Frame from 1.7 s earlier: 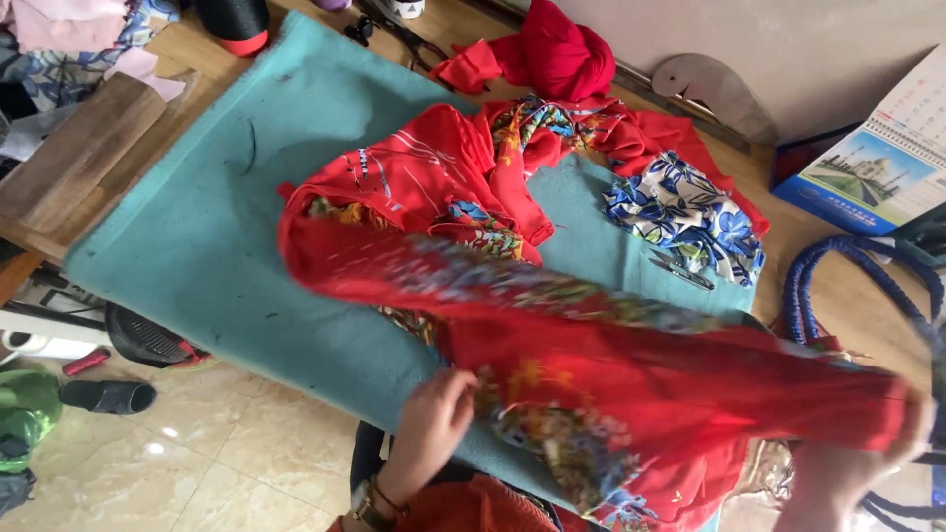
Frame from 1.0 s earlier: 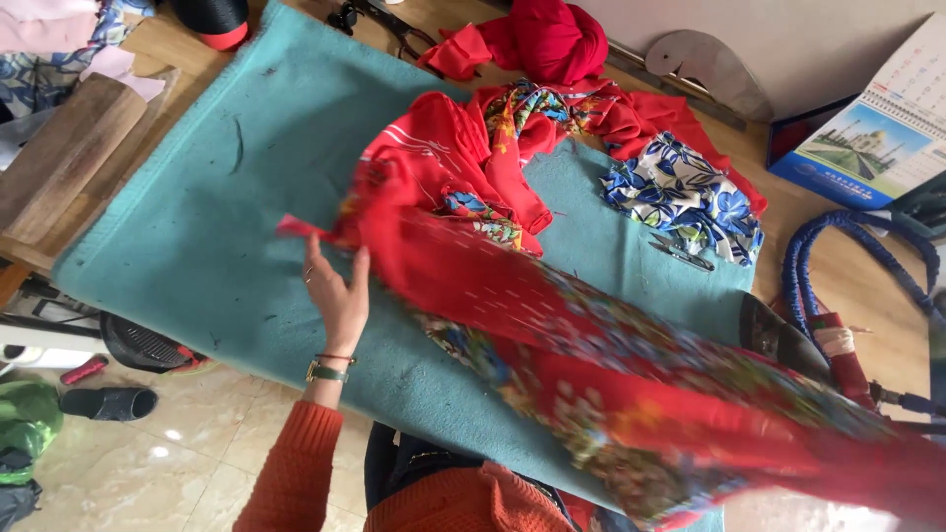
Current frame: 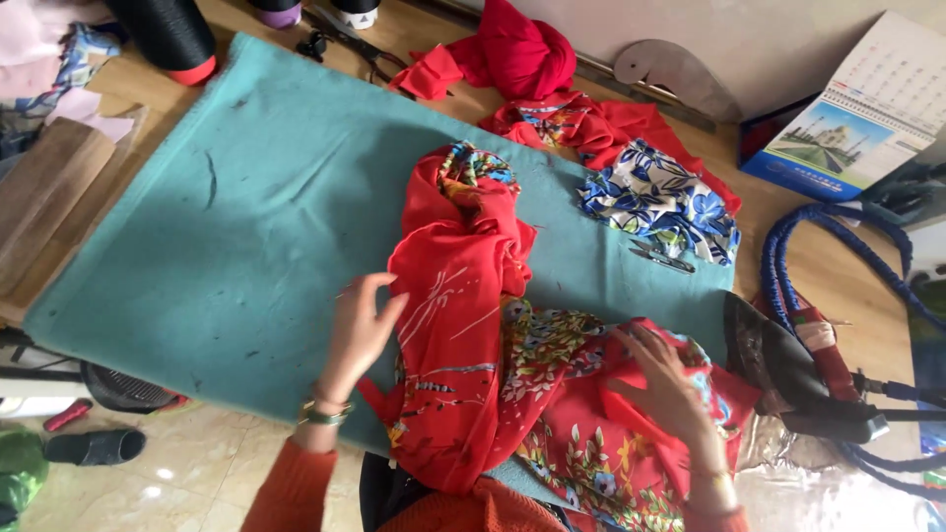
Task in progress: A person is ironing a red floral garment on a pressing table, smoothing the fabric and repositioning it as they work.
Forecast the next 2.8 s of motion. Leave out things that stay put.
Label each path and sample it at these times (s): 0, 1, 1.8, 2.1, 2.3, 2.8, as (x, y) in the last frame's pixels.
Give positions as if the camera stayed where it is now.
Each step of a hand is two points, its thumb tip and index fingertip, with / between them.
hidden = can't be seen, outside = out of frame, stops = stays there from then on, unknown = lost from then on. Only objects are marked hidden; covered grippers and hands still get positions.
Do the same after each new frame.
red floral garment: (510, 347) (444, 128) (484, 221) (470, 228) (467, 223) (548, 252)
left hand: (404, 295)/(395, 280) (77, 84)/outside (254, 374)/(236, 360) (358, 390)/(350, 367) (333, 359)/(332, 391) (432, 334)/(430, 320)
right hand: (608, 385)/(614, 329) (753, 52)/(777, 30) (479, 291)/(470, 268) (431, 311)/(424, 296) (488, 283)/(485, 281) (736, 275)/(733, 280)

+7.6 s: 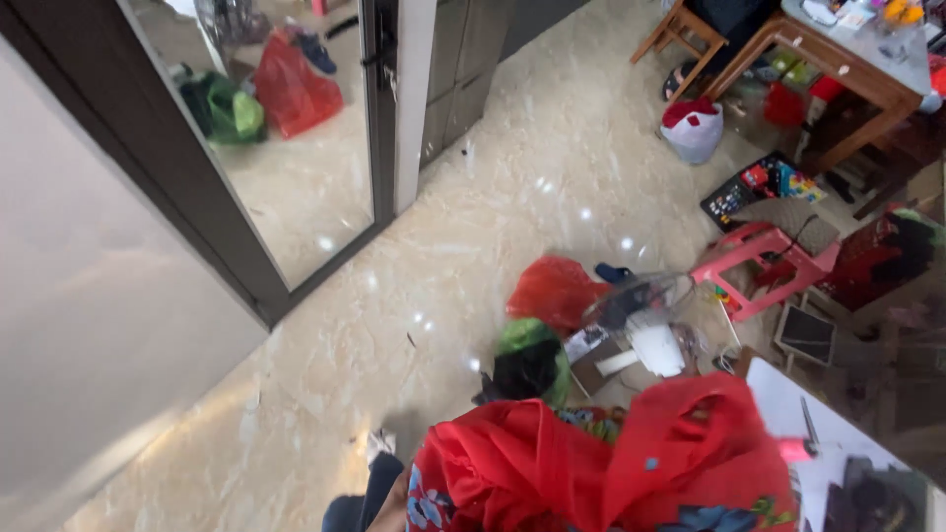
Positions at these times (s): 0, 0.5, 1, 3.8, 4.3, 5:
red floral garment: hidden (475, 316) (544, 197) hidden hidden (921, 202)

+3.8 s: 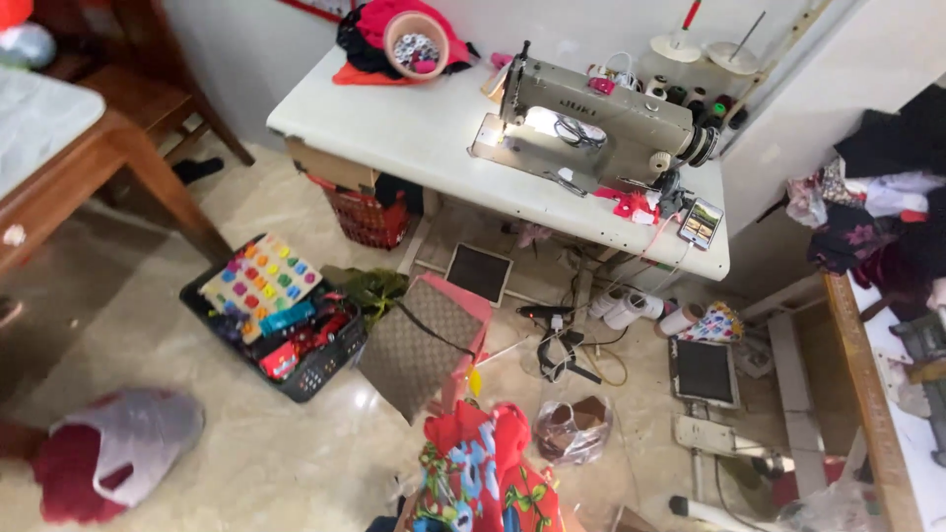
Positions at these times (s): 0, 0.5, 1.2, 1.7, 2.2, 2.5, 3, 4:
red floral garment: hidden hidden (475, 253) (451, 116) stops
pink round basket of bobbins: (415, 46) (415, 46) (415, 46) (415, 46) (415, 46) (414, 47) (410, 52) (396, 89)

